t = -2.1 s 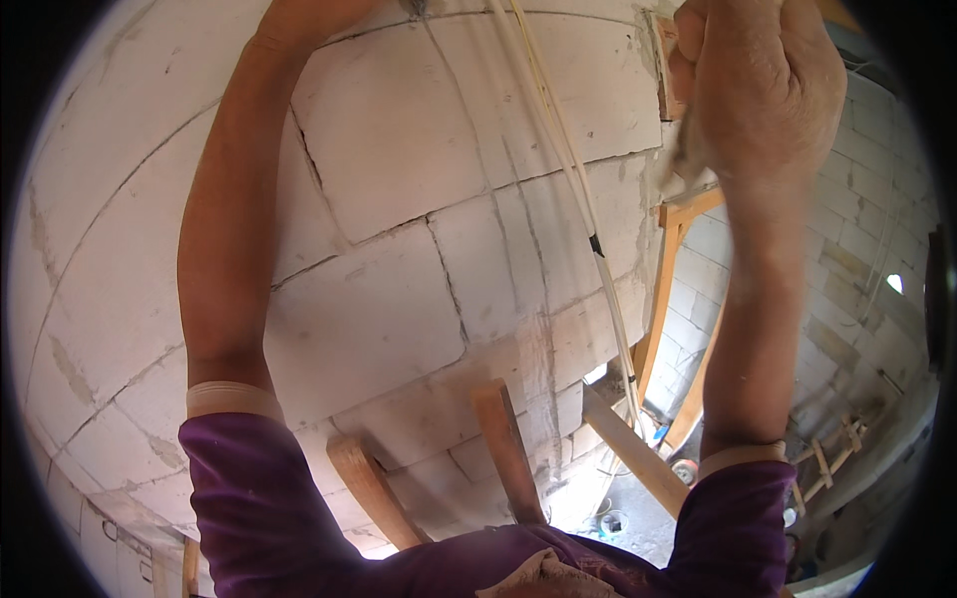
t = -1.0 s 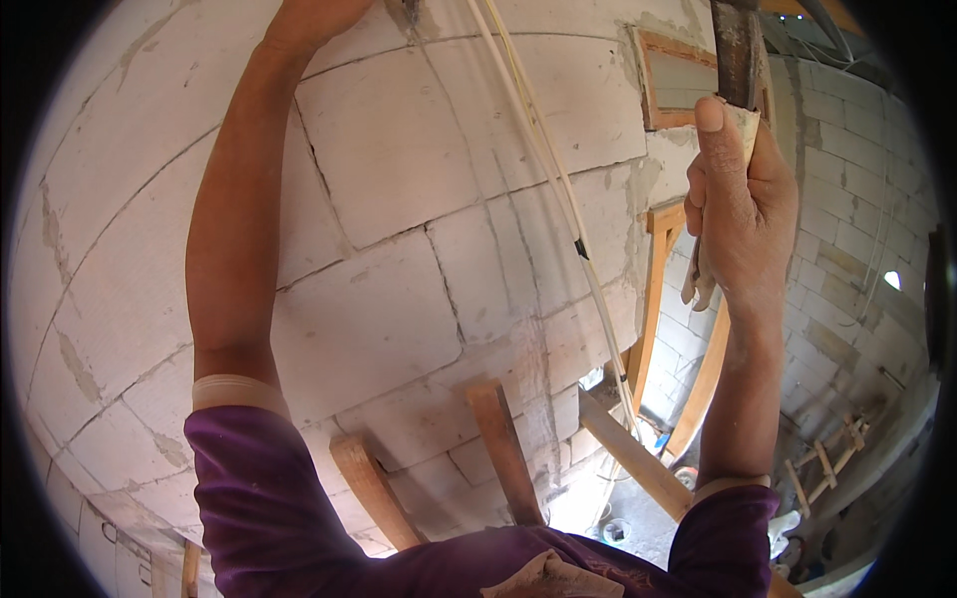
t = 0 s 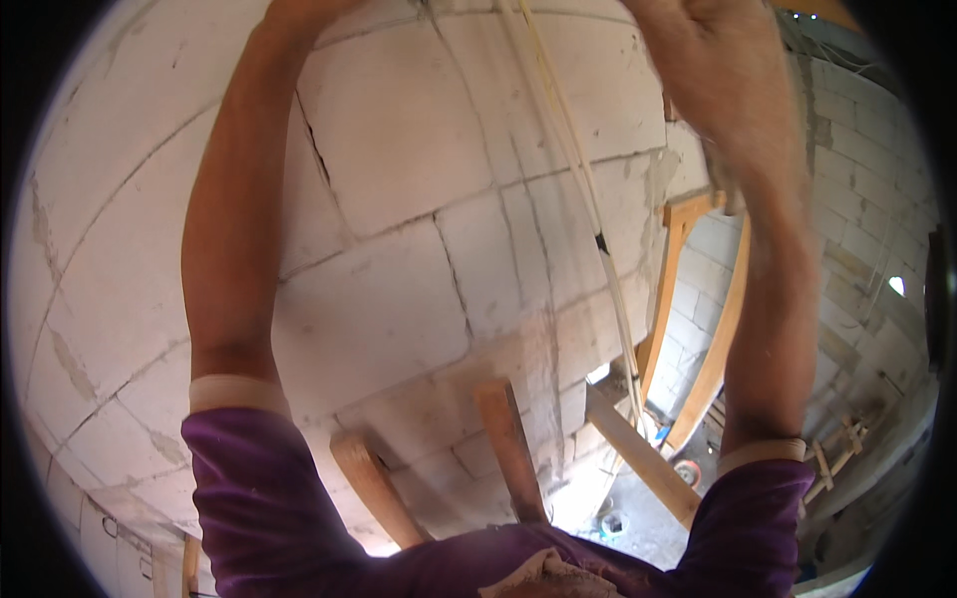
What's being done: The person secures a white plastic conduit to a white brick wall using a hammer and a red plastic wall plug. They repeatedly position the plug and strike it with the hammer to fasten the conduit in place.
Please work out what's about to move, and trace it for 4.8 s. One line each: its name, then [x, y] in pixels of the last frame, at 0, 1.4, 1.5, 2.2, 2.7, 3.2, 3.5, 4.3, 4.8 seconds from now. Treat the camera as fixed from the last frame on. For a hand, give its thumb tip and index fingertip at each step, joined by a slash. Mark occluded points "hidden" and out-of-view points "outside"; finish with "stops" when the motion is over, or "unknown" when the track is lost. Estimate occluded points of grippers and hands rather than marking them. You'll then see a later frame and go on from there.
claw hammer with pale handle: [724, 176] [766, 204] [757, 131] [691, 161] [819, 103] [792, 126] [764, 116] [698, 80] [722, 142]
chisel with red-orange grip: [423, 6] outside outside outside outside outside outside outside outside

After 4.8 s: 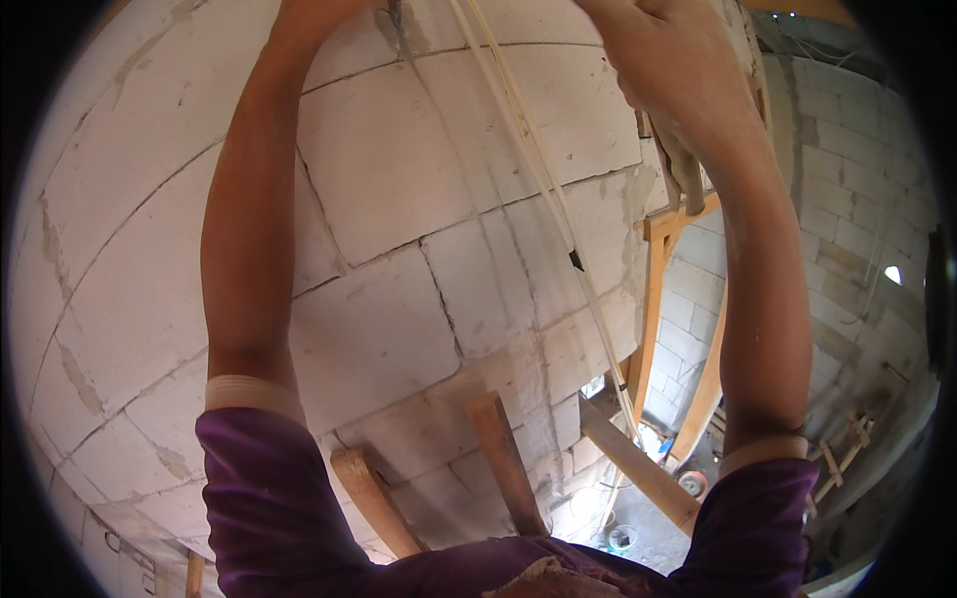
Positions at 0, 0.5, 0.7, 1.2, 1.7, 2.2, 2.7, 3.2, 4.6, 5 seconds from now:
claw hammer with pale handle: [677, 161] [757, 84] [735, 82] [691, 121] [659, 126] [683, 149] [712, 31] [664, 94] [702, 27] [685, 94]
chisel with red-orange grip: [393, 9] [417, 6] [422, 6] [419, 12] [415, 18] [414, 9] [413, 0] [423, 8] hidden hidden
right hand: outside/[604, 19] [708, 62]/[712, 117] [689, 64]/[692, 123] outside outside outside outside/[671, 52] outside outside/[682, 64] unknown

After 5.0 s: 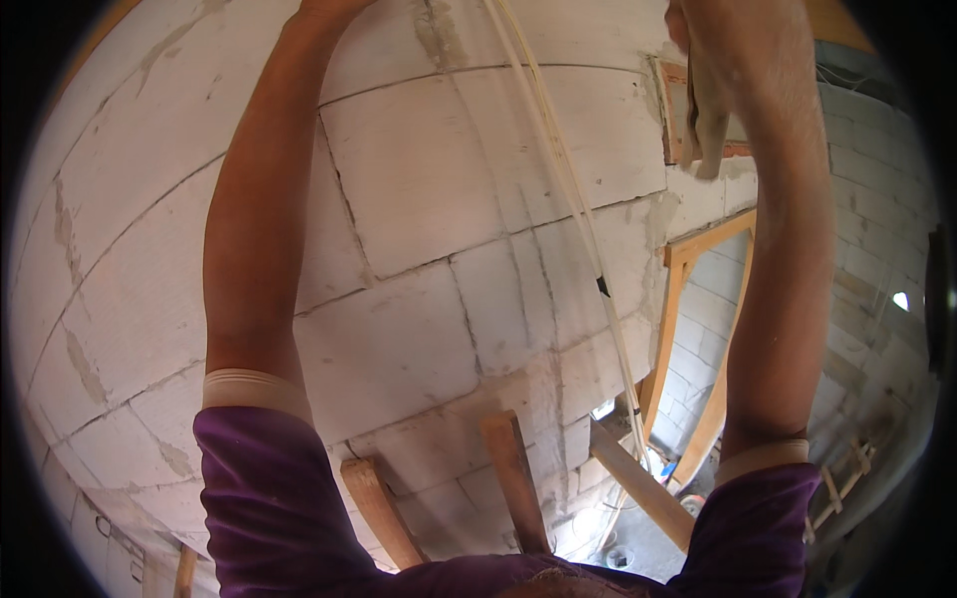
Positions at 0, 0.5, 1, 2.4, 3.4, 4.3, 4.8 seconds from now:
claw hammer with pale handle: [707, 120] [653, 117] [687, 129] [658, 64] [724, 158] [704, 75] [676, 83]

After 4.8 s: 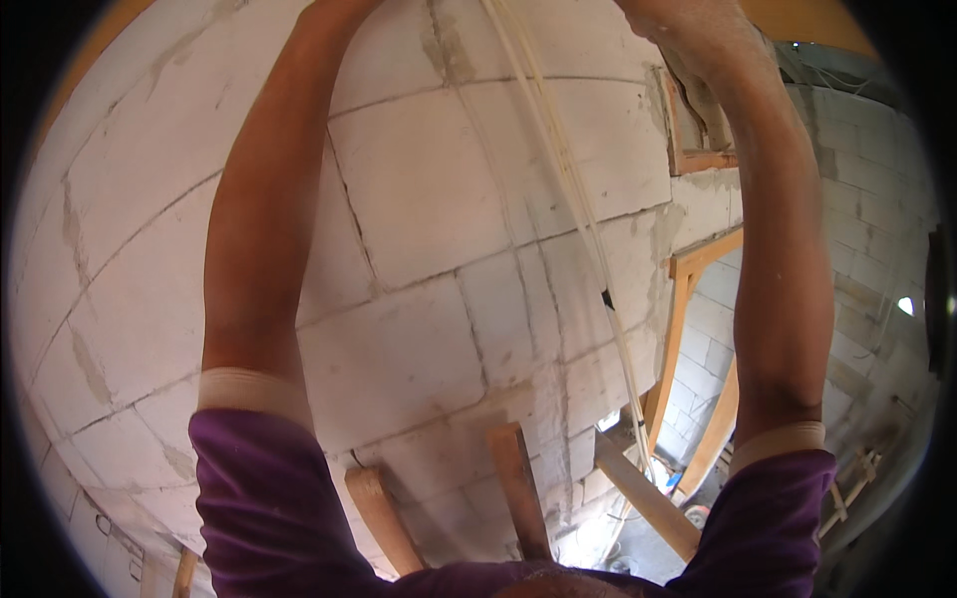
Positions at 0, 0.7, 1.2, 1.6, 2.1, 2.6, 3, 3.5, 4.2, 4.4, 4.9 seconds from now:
claw hammer with pale handle: [700, 97] [742, 160] [775, 171] [747, 157] [726, 68] [653, 80] [714, 105] [793, 148] [725, 126] [728, 45] [681, 65]
right hand: outside outside outside/[737, 31] outside/[686, 3] outside outside outside outside/[767, 3] outside unknown

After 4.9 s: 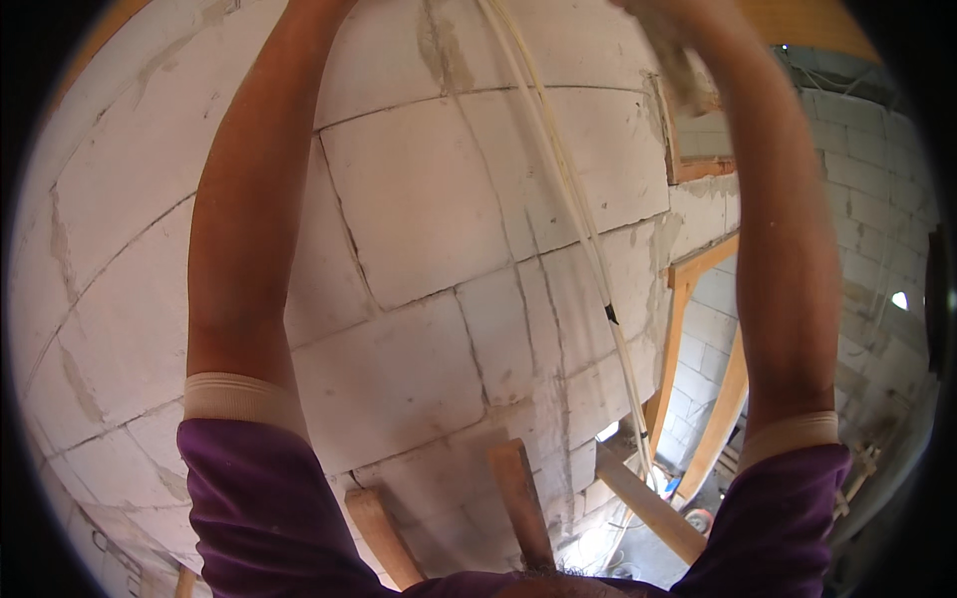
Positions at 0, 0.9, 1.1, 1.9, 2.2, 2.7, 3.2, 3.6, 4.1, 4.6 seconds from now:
claw hammer with pale handle: [677, 72] [787, 145] [772, 140] [685, 30] [652, 36] [762, 119] [746, 118] [626, 29] [631, 18] [737, 65]
right hand: outside outside/[747, 3] outside unknown

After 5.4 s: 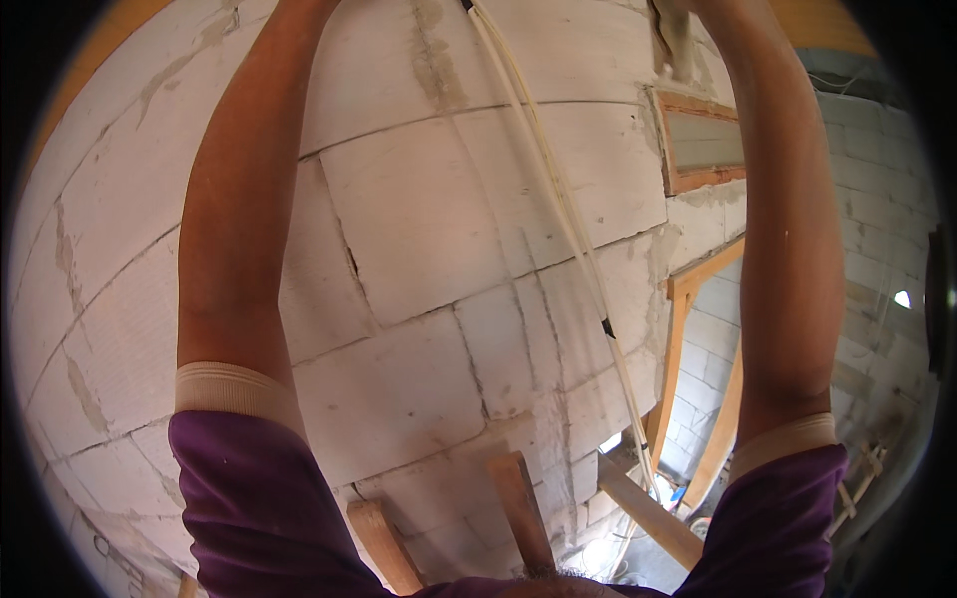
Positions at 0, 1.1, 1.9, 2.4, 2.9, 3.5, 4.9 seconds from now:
claw hammer with pale handle: [671, 37] [622, 27] [703, 451] [704, 478] [703, 504] [719, 511] [703, 483]
chisel with red-orange grip: hidden hidden [284, 141] [381, 585] [424, 540] [454, 505] [491, 457]
left hand: outside outside [305, 148]/[306, 97] outside outside [497, 515]/[497, 493] [508, 479]/[491, 436]

